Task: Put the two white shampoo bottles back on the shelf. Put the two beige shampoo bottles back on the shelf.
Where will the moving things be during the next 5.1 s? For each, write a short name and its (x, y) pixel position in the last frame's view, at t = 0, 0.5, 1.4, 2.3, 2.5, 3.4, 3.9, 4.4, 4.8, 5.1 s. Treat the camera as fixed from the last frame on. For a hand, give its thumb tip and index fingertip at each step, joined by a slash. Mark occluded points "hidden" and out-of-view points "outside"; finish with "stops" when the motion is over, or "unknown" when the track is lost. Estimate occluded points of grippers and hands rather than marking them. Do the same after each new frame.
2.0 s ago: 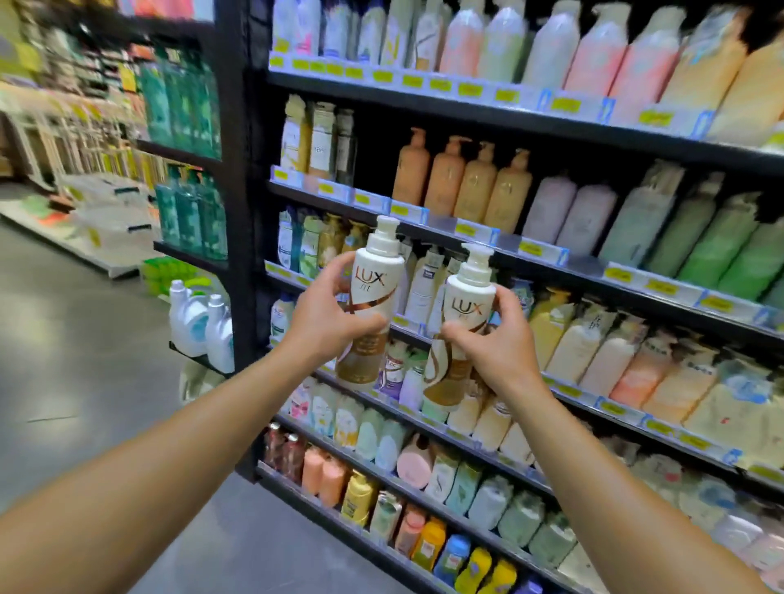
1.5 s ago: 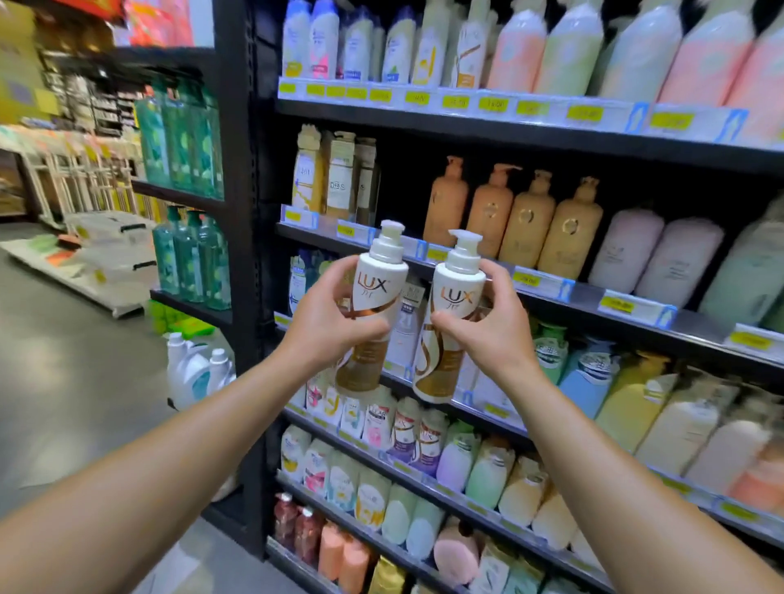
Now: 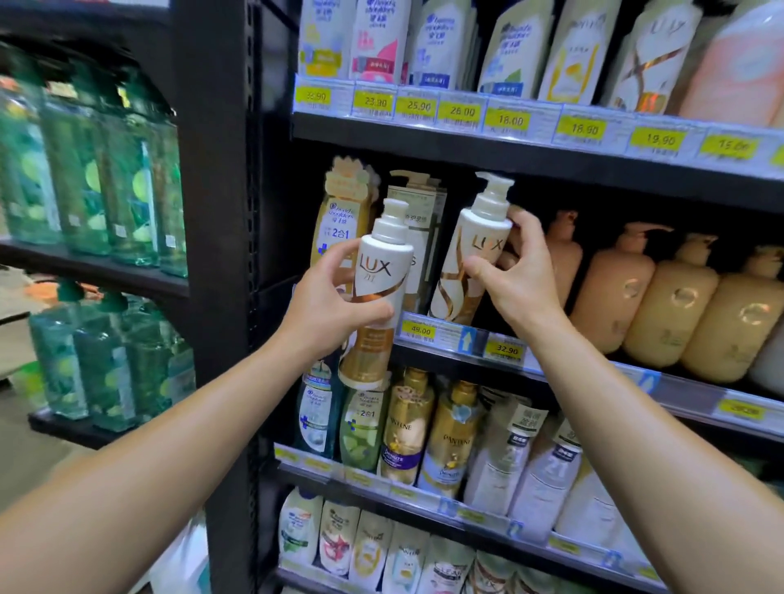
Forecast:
white LUX pump bottle with gold base: (377, 298) (371, 291) (443, 317) (538, 266) (527, 266) (519, 269) (512, 267) (514, 265) (514, 265) hidden
left hand: (391, 307)/(373, 238) (383, 298)/(367, 231) (459, 338)/(434, 256) (435, 360)/(436, 316) (432, 359)/(435, 318) (425, 361)/(433, 318) (428, 362)/(436, 318) (543, 389)/(545, 336) outside outside
right hand: (464, 261)/(495, 212) (449, 265)/(481, 245) (446, 300)/(454, 271) (532, 264)/(562, 216) (515, 262)/(543, 218) (490, 316)/(520, 307) (488, 318)/(510, 304) (599, 414)/(620, 352) outside outside

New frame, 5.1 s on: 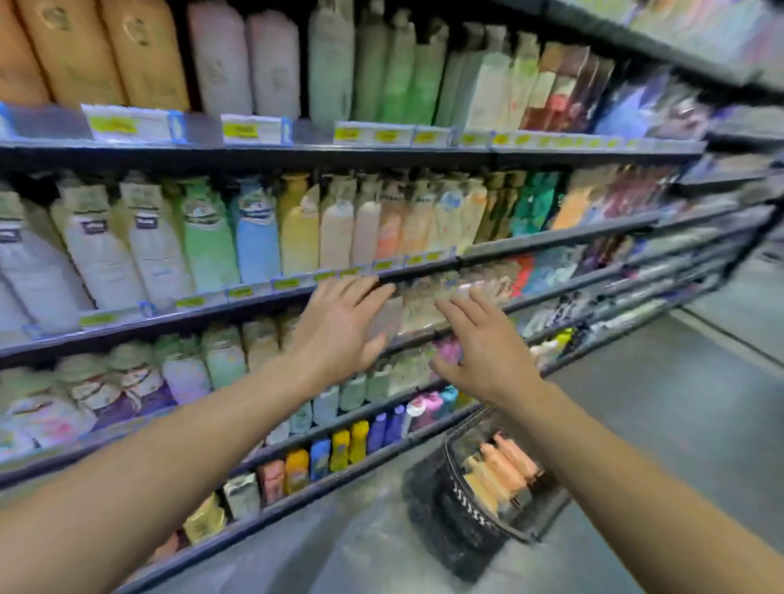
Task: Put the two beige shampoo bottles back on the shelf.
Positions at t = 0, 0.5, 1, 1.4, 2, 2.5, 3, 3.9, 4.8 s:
beige bottle with beige pump: (490, 481) (490, 481) (490, 481) (490, 481) (490, 481) (483, 480) (485, 480) (502, 476) (529, 418)
beige bottle with black pump: (479, 494) (479, 494) (479, 494) (479, 494) (479, 494) (477, 492) (478, 500) (487, 499) (500, 413)
left hand: (382, 336)/(384, 288) (499, 366)/(500, 336) (523, 365)/(518, 348) (537, 387)/(521, 373) (500, 466)/(481, 453) (478, 484)/(455, 478) (483, 490)/(462, 490) (492, 488)/(469, 480) (510, 414)/(485, 390)
right hand: (429, 359)/(441, 296) (545, 393)/(550, 357) (561, 397)/(559, 376) (566, 411)/(554, 396) (522, 467)/(511, 455) (483, 481)/(475, 461) (484, 483)/(480, 460) (504, 481)/(501, 458) (527, 419)/(525, 399)

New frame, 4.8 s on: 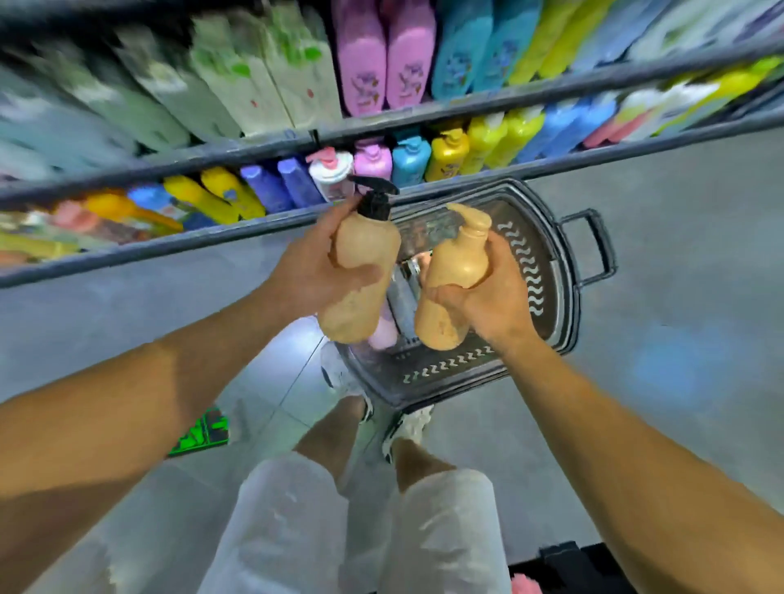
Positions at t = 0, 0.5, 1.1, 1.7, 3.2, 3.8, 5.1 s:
beige bottle with beige pump: (452, 282) (298, 339) hidden hidden hidden hidden hidden
beige bottle with black pump: (360, 267) outside hidden hidden hidden hidden hidden
right hand: (433, 291)/(466, 240) (219, 408)/(266, 167) unknown

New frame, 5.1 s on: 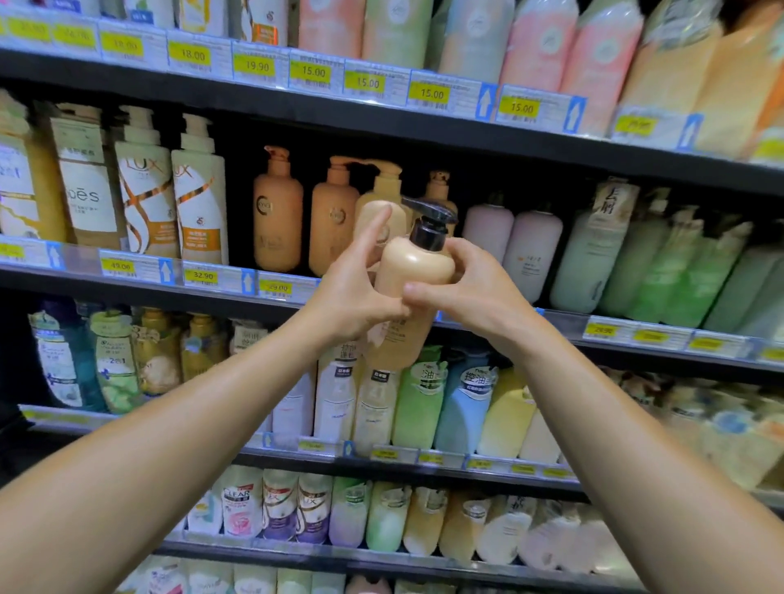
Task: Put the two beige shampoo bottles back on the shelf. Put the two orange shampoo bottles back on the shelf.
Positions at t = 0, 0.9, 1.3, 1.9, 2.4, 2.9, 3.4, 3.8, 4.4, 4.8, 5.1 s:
beige bottle with black pump: (407, 294) (448, 232) (441, 243) (434, 245) (435, 244) (435, 257) stops
left hand: (412, 312)/(387, 212) (347, 314)/(349, 282) (353, 311)/(351, 278) (349, 312)/(349, 278) (346, 318)/(348, 280) (346, 313)/(348, 271) (456, 411)/(457, 349) outside outside outside outside
right hand: (401, 290)/(419, 249) (439, 247)/(463, 192) (439, 240)/(463, 204) (412, 250)/(466, 208) (413, 263)/(467, 209) (421, 277)/(478, 217) (501, 431)/(526, 359) outside outside outside outside

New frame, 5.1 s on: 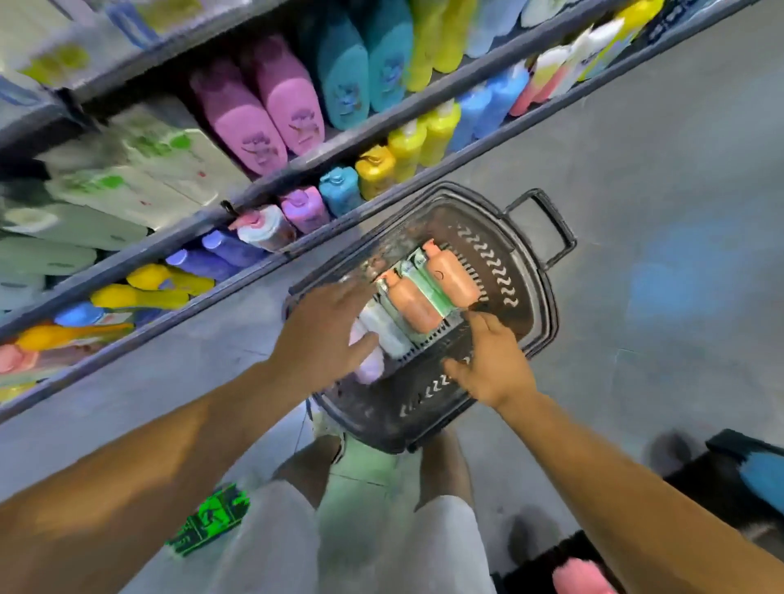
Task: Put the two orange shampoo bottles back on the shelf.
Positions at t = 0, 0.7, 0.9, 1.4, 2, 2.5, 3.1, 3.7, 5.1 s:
orange pump bottle: (412, 303) (403, 295) (402, 296) (403, 307) (398, 307) (395, 314) (258, 379) hidden hidden
orange pump bottle: (451, 274) (451, 274) (451, 274) (451, 274) (445, 270) (438, 291) (417, 323) hidden hidden
left hand: (374, 336)/(370, 288) (391, 321)/(381, 301) (385, 323)/(374, 304) (406, 307)/(384, 284) (408, 308)/(387, 284) (408, 319)/(385, 285) (288, 412)/(236, 273) unknown
right hand: (446, 361)/(466, 317) (404, 329)/(419, 293) (406, 326)/(420, 289) (407, 329)/(405, 308) (429, 293)/(453, 256) (433, 315)/(449, 267) (386, 374)/(446, 263) unknown

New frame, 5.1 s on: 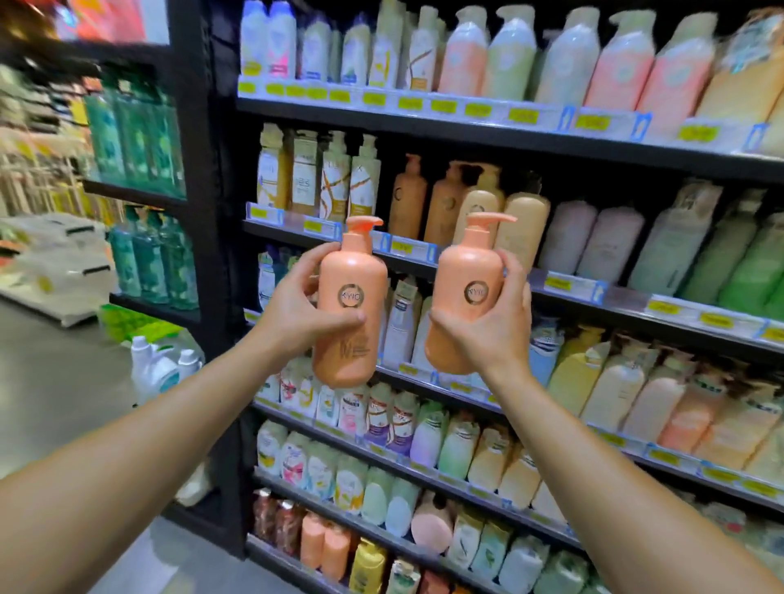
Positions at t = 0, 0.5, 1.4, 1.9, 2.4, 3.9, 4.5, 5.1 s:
orange pump bottle: (350, 306) (346, 240) (343, 208) (345, 205) (344, 204) (389, 185) (393, 186) (400, 200)
orange pump bottle: (466, 298) (429, 211) (423, 194) (422, 201) (417, 200) (431, 197) stops
left hand: (363, 317)/(345, 246) (357, 247)/(342, 196) (345, 217)/(350, 170) (347, 213)/(351, 167) (345, 213)/(349, 168) (399, 185)/(377, 128) (405, 196)/(390, 154) (415, 200)/(398, 174)
right hand: (435, 308)/(497, 249) (408, 226)/(458, 179) (409, 213)/(449, 171) (408, 213)/(451, 178) (411, 218)/(426, 179) (384, 232)/(423, 188) (424, 271)/(436, 241) (424, 265)/(435, 240)

